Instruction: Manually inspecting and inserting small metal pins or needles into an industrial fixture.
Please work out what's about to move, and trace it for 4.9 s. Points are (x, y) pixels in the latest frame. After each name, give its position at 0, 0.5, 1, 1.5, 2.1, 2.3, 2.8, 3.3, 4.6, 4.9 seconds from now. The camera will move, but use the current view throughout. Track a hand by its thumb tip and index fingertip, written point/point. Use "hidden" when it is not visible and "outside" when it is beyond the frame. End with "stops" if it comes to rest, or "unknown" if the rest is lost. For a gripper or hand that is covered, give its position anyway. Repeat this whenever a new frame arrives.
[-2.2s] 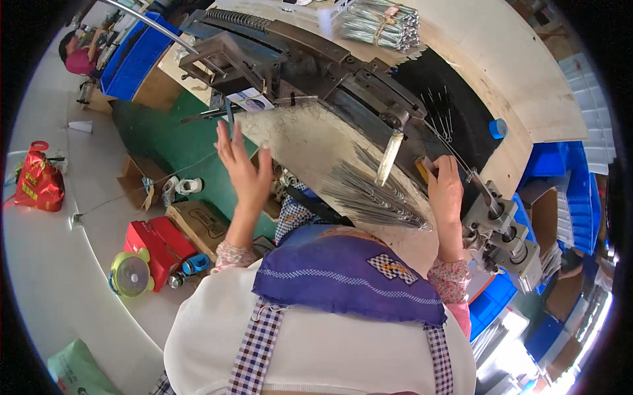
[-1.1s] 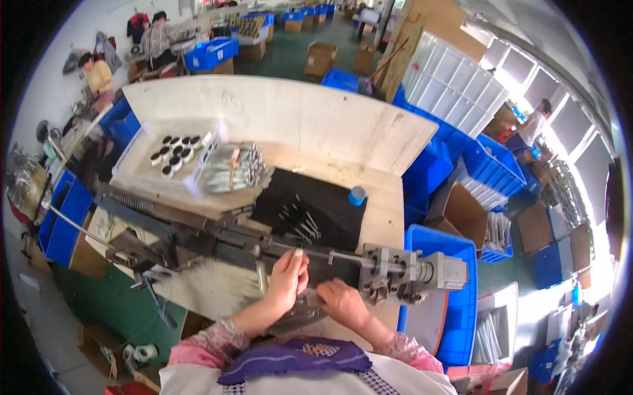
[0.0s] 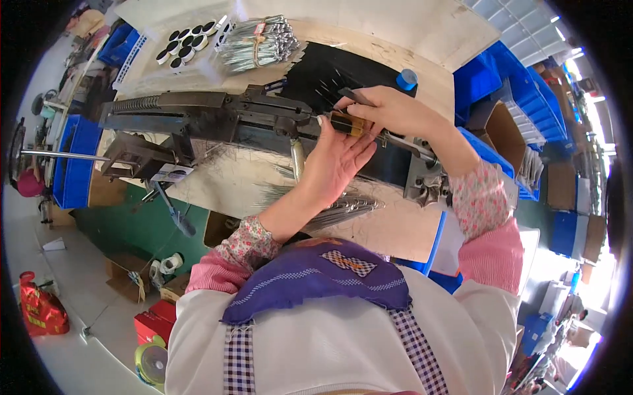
small yellow slotted holder: (346, 123) (334, 120) (335, 118) (330, 117) (332, 126) (344, 136) (329, 157) stops
flat gray metal blade: (356, 97) (343, 110) (342, 114) (343, 105) (326, 166) (323, 177) (314, 209) (443, 189) (379, 126) (347, 116)
blue machine lever: (176, 214) (176, 214) (176, 214) (176, 214) (176, 214) (176, 214) (162, 196) (171, 217) stops
thin looped metal wire: hidden hidden hidden hidden hidden hidden hidden (388, 196) (374, 138) (320, 109)
left hand: (324, 115)/(366, 121) (289, 119)/(341, 118) (292, 113)/(342, 115) (282, 114)/(329, 112) (306, 113)/(332, 117) (327, 128)/(340, 131) (183, 213)/(147, 199) (261, 206)/(249, 166) (367, 141)/(361, 139) (302, 124)/(301, 125)
right hand: (350, 117)/(341, 115) (360, 117)/(353, 109) (362, 120)/(354, 112) (362, 121)/(357, 98) (361, 157)/(361, 140) (360, 195)/(357, 185) (325, 207)/(321, 200) (412, 180)/(413, 174) (381, 116)/(387, 116) (340, 120)/(337, 106)

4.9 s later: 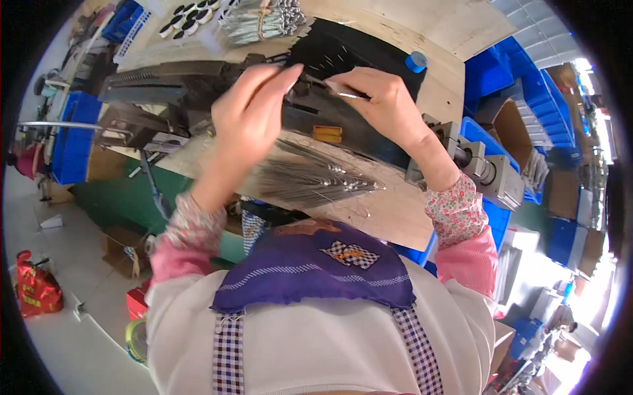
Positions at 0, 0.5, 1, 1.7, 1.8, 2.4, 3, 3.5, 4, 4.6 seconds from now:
small yellow slotted holder: (327, 133) (327, 133) (330, 132) (392, 173) (414, 165) (361, 82) (351, 96) (330, 92) (332, 91) (326, 90)
flat gray metal blade: (348, 92) (323, 91) (362, 119) (418, 167) (440, 161) (400, 110) (359, 71) (343, 86) (340, 89) (334, 95)
thin looped metal wire: (318, 82) (301, 87) (356, 103) (356, 103) (356, 103) (356, 103) (356, 103) (356, 103) hidden hidden
left hand: (298, 97)/(297, 99) (314, 141)/(309, 134) (183, 152)/(188, 153) (198, 129)/(212, 131) (212, 129)/(226, 131) (334, 96)/(344, 112) (326, 86)/(369, 104) (284, 87)/(340, 90) (285, 81)/(340, 89) (291, 90)/(327, 93)
right hand: (340, 95)/(337, 81) (320, 92)/(320, 86) (344, 130)/(347, 123) (397, 159)/(406, 161) (415, 150)/(422, 156) (377, 83)/(369, 71) (354, 86)/(346, 79) (362, 88)/(356, 80) (363, 95)/(356, 88) (342, 111)/(330, 100)

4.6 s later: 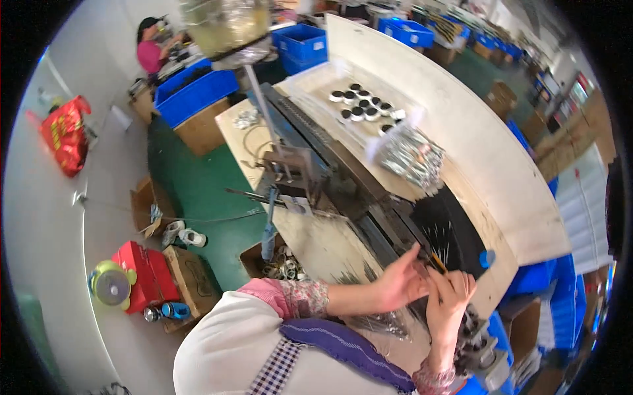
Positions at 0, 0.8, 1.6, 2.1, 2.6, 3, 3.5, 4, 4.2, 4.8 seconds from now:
right hand: (434, 280)/(433, 270) (438, 278)/(441, 267) (442, 275)/(444, 264) (440, 283)/(441, 273) (451, 282)/(454, 273) (449, 282)/(453, 272) (448, 282)/(451, 274) (447, 283)/(450, 275) (445, 282)/(448, 275) (441, 281)/(444, 272)

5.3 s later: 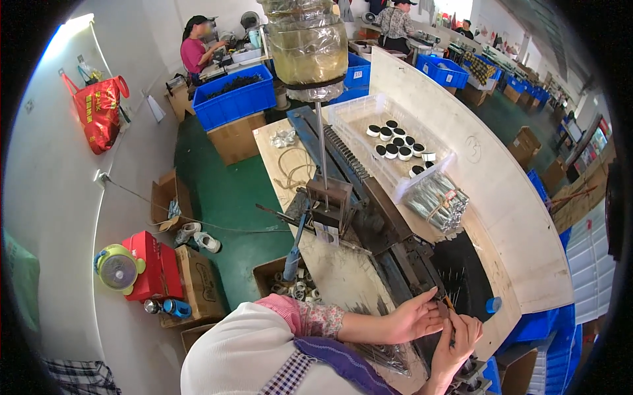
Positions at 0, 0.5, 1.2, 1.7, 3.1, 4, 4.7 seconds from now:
flat gray metal blade: hidden hidden hidden hidden (462, 324) (448, 306) (438, 349)
right hand: (447, 322)/(452, 314) (448, 324)/(452, 315) (447, 327)/(452, 320) (447, 327)/(452, 321) (462, 339)/(474, 324) (458, 314)/(457, 310) (449, 336)/(465, 319)

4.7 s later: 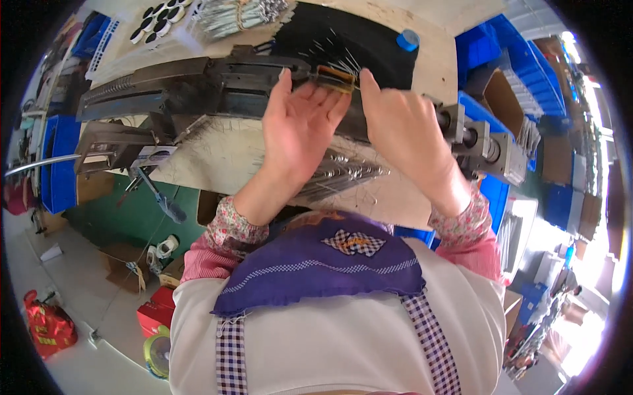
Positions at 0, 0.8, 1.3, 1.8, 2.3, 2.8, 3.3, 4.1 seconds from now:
small yellow slotted holder: (335, 79) (369, 116) stops
flat gray metal blade: (381, 131) (417, 188) hidden hidden hidden (359, 44) (350, 85) (328, 78)
silver clamp lever: hidden (308, 131) (308, 131) (308, 131) (263, 108) (228, 124) (254, 124) (291, 124)
blue machine lever: (165, 201) (149, 180) (156, 207) stops
thin looped metal wire: hidden (386, 169) hidden hidden hidden hidden (363, 70) (310, 66)
left hand: (286, 70)/(332, 72) (200, 181)/(168, 163) (202, 193)/(164, 188) (286, 148)/(286, 149) (240, 116)/(247, 134) (356, 143)/(350, 145) (312, 76)/(322, 68) (312, 130)/(302, 121)
right hand: (379, 107)/(377, 74) (394, 181)/(401, 175) (385, 167)/(383, 166) (396, 90)/(388, 76) (377, 107)/(374, 101) (377, 69)/(380, 55) (351, 86)/(355, 79) (320, 83)/(320, 75)

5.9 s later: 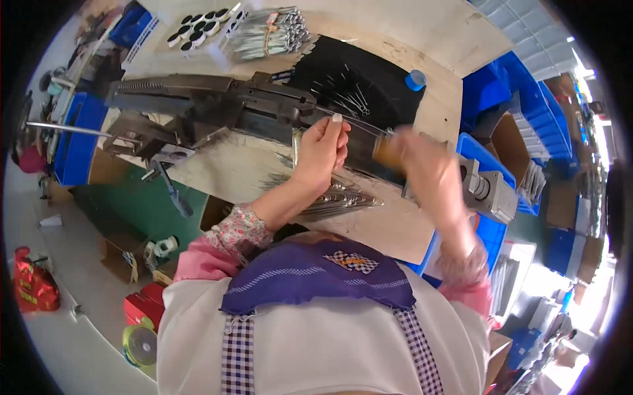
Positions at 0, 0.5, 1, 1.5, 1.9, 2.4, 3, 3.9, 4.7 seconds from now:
small yellow slotted holder: (388, 151) (355, 116) (352, 118) (337, 117) (337, 116) (338, 114) (334, 115) (337, 114) (330, 107)
flat gray metal blade: hidden (368, 93) (371, 91) (387, 81) (346, 111) (343, 110) (339, 107) (344, 107) (372, 106)
left hand: (339, 117)/(348, 131) (340, 120)/(349, 133) (336, 121)/(346, 135) (300, 101)/(355, 112) (292, 111)/(343, 114) (296, 104)/(345, 112) (290, 106)/(338, 109) (296, 108)/(339, 109) (293, 116)/(314, 114)
right hand: (393, 156)/(398, 148) (362, 108)/(355, 103) (360, 109)/(352, 106) (391, 110)/(378, 90) (364, 113)/(358, 108) (364, 117)/(357, 111) (358, 110)/(351, 106) (362, 110)/(356, 105) (378, 124)/(372, 98)

